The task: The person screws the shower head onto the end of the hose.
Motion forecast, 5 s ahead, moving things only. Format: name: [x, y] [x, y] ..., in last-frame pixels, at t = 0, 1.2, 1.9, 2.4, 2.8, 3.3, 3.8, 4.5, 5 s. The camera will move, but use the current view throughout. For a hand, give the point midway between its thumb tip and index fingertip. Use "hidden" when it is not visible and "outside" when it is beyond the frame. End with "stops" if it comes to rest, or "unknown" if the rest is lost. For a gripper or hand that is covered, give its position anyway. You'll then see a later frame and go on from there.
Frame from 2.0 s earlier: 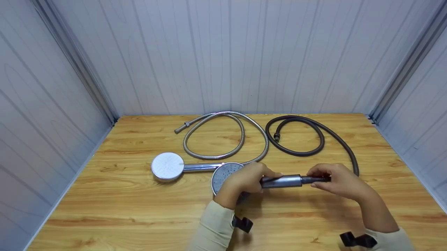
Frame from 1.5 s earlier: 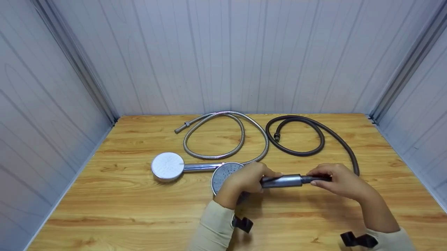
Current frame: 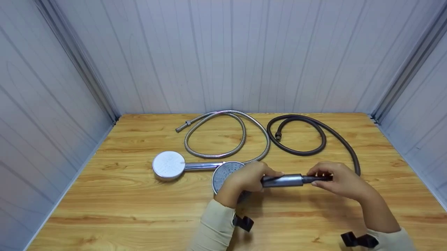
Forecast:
dark grey shower head: [265, 181] [265, 182] [266, 182] [266, 183] [267, 182] [273, 186] [274, 185] [278, 180] [282, 176]
left hand: [270, 179] [271, 180] [271, 180] [270, 181] [272, 180] [279, 184] [278, 183] [283, 179] [285, 175]
right hand: [308, 179] [307, 178] [307, 179] [308, 179] [310, 179] [316, 183] [321, 184] [331, 177] [332, 174]

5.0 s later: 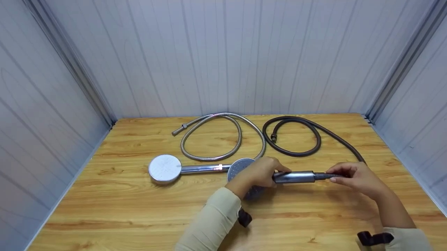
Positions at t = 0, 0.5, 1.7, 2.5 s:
dark grey shower head: [277, 178] [281, 175] [285, 170] [284, 170]
left hand: [280, 176] [284, 173] [288, 169] [287, 168]
right hand: [327, 174] [328, 172] [326, 167] [323, 165]

